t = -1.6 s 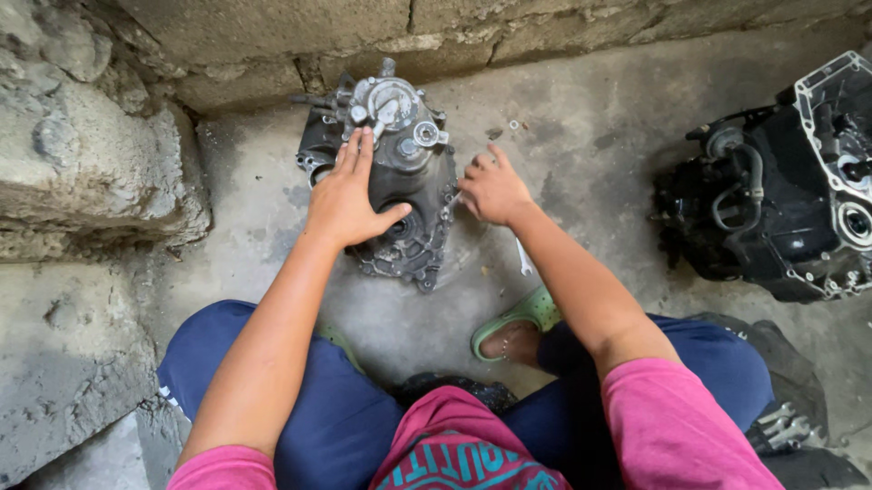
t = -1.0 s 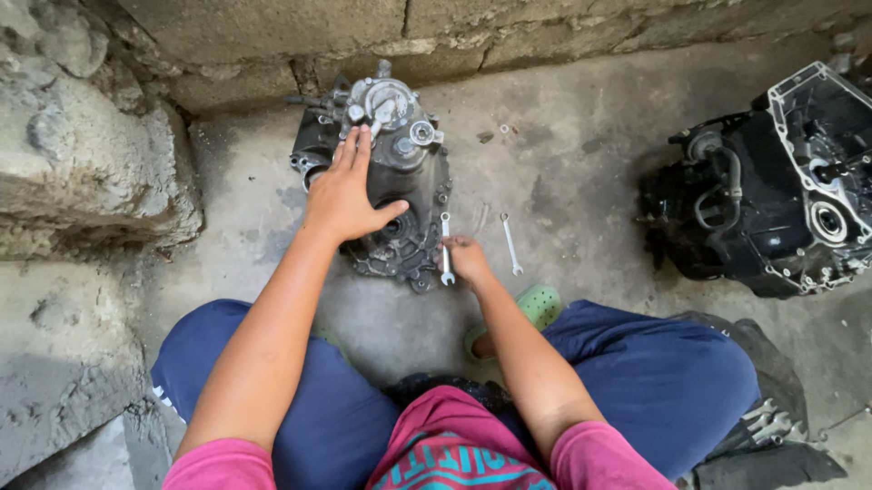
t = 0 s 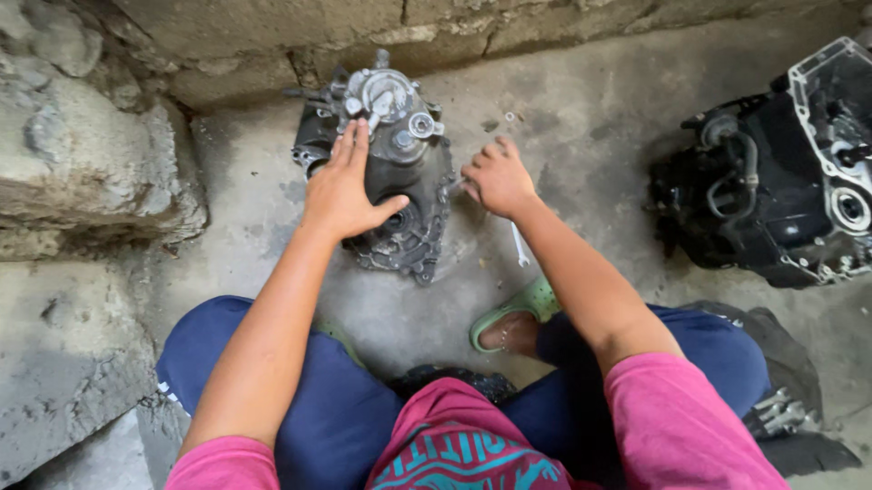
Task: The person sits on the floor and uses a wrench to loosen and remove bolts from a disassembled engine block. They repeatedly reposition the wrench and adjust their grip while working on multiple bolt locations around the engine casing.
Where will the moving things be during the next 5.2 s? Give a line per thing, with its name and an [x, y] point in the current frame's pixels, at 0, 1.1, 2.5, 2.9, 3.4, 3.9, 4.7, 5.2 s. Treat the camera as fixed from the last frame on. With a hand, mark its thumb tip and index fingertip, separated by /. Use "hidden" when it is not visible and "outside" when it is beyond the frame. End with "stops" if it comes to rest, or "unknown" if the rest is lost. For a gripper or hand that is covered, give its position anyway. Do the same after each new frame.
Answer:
silver combination wrench: [456, 186] [472, 228] [474, 223] [453, 186] [451, 241] [474, 211] [455, 241] [469, 237]
left hand: [404, 203]/[357, 119] [402, 204]/[355, 122] [396, 201]/[358, 118] [397, 199]/[357, 116] [397, 199]/[358, 114] [398, 200]/[358, 114] [402, 198]/[363, 110] [422, 188]/[385, 102]
right hand: [465, 189]/[467, 177] [462, 229]/[459, 228] [470, 225]/[457, 224] [460, 186]/[460, 178] [444, 225]/[438, 234] [471, 222]/[470, 215] [448, 232]/[444, 237] [462, 228]/[457, 235]

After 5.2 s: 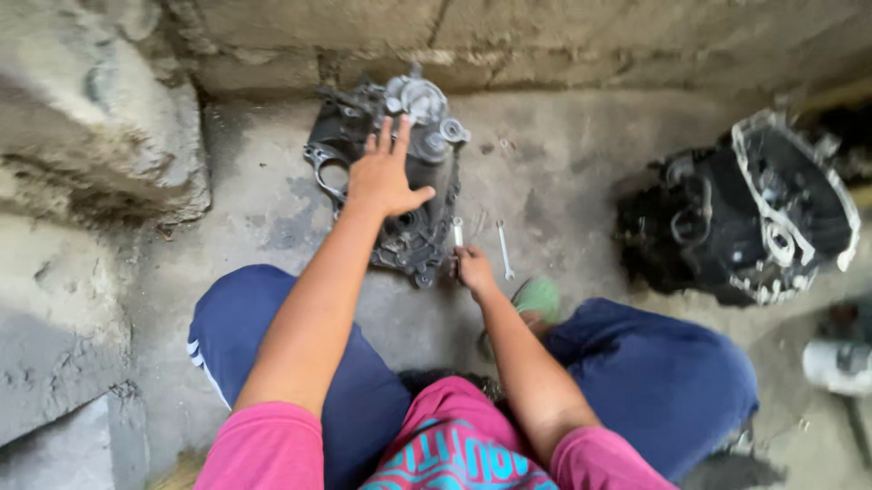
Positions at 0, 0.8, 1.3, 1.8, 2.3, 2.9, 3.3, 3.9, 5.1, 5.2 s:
silver combination wrench: [459, 249] [443, 251] [451, 247] [440, 251] [469, 219] [452, 251] [454, 249] [461, 249] [443, 256] [444, 259]
left hand: [428, 194]/[404, 112] [400, 192]/[375, 115] [406, 202]/[393, 120] [400, 195]/[390, 118] [390, 169]/[378, 99] [397, 151]/[380, 90] stops
right hand: [454, 240]/[447, 246] [438, 241]/[432, 250] [448, 240]/[442, 251] [438, 239]/[430, 251] [470, 224]/[470, 216] [452, 253]/[449, 262] [450, 246]/[446, 259] [454, 249]/[445, 248] [444, 250]/[434, 259] [444, 253]/[435, 258]

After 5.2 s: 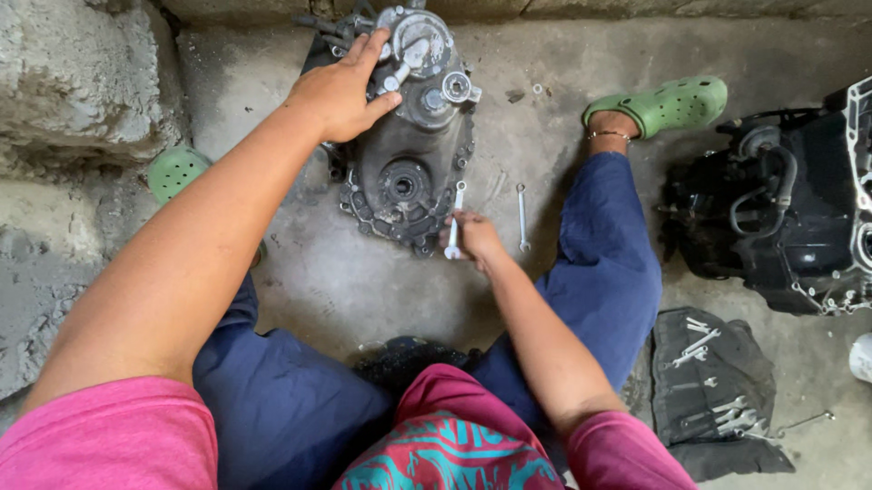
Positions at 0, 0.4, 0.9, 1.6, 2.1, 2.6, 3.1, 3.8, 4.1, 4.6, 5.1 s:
silver combination wrench: [456, 220] [478, 168] [453, 254] [475, 236] [469, 192] [440, 255] [434, 245] [473, 205] [472, 198] [433, 250] [460, 249]
left hand: [393, 100]/[378, 26] [392, 99]/[376, 23] [409, 90]/[393, 13] [410, 91]/[395, 14] [406, 92]/[391, 15] [409, 90]/[393, 15] [411, 91]/[397, 13] [404, 89]/[385, 12] stops
right hand: [457, 214]/[447, 219] [486, 173]/[487, 162] [452, 244]/[445, 248] [464, 229]/[461, 232] [471, 199]/[475, 208] [441, 246]/[429, 256] [441, 238]/[425, 242] [476, 212]/[478, 201] [475, 203]/[482, 198] [435, 239]/[424, 241] [455, 242]/[444, 242]

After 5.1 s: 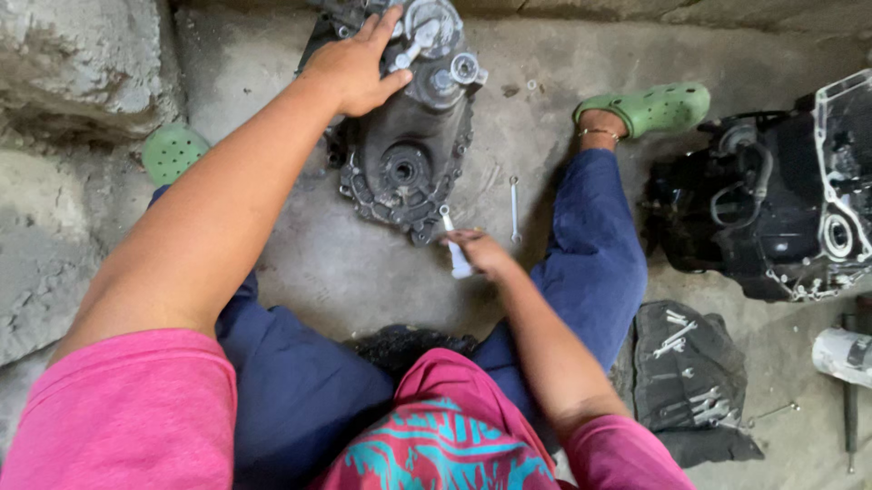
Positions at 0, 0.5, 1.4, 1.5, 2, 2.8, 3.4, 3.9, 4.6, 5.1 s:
silver combination wrench: [452, 241] [454, 182] [467, 223] [466, 199] [450, 231] [461, 215] [449, 230] [417, 236] [449, 164] [413, 241]
right hand: [447, 234]/[436, 234] [461, 190]/[464, 181] [456, 224]/[456, 225] [471, 209]/[475, 201] [444, 219]/[439, 226] [462, 223]/[463, 223] [447, 215]/[441, 222] [421, 229]/[411, 233] [456, 178]/[458, 175] [416, 236]/[406, 238]

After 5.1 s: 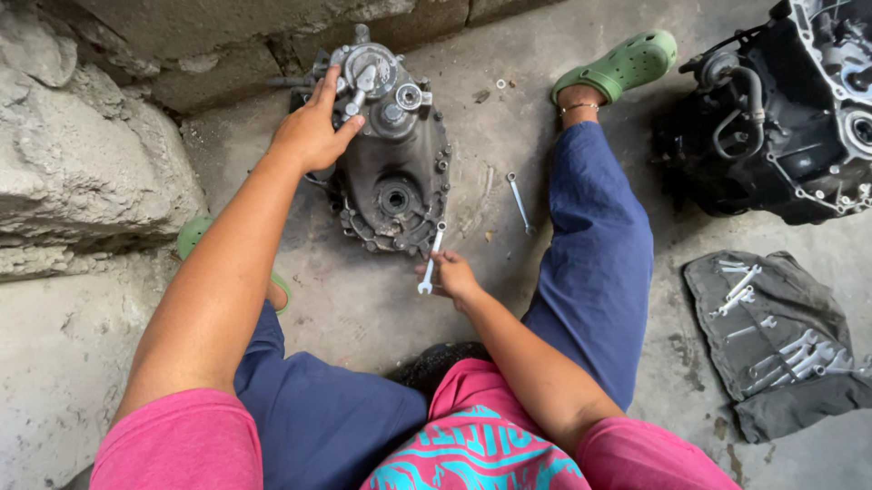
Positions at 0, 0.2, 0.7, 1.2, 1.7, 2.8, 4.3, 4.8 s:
silver combination wrench: [433, 257] [432, 256] [466, 220] [438, 193] [430, 255] [440, 258] stops
right hand: [434, 253]/[426, 256] [432, 252]/[422, 254] [475, 221]/[474, 221] [445, 200]/[445, 194] [432, 253]/[424, 256] [439, 256]/[434, 262] stops

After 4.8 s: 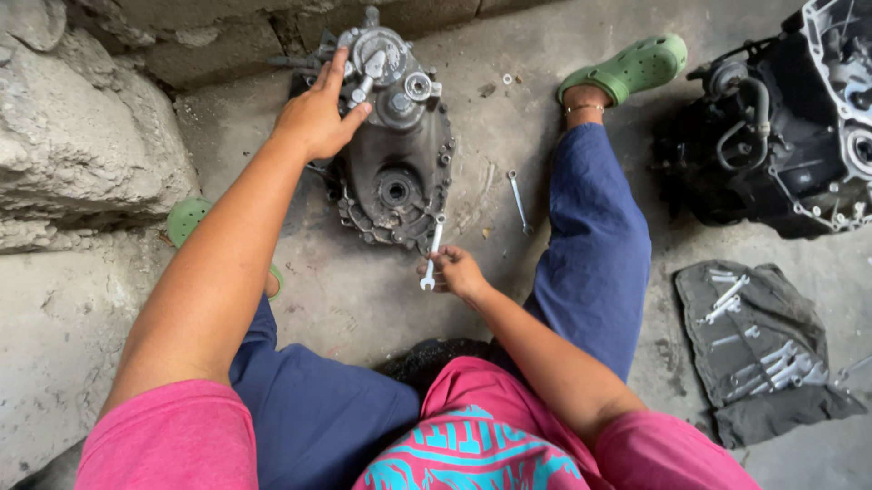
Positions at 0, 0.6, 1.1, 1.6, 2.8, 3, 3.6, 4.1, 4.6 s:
silver combination wrench: [435, 252] [471, 233] [432, 192] [437, 251] [442, 195] [452, 194] [428, 247] [457, 199] [454, 198]
right hand: [435, 253]/[429, 257] [471, 245]/[466, 242] [449, 197]/[446, 190] [434, 254]/[431, 259] [455, 185]/[453, 180] [472, 206]/[471, 201] [423, 255]/[415, 253] [470, 182]/[469, 179] [459, 211]/[457, 211]

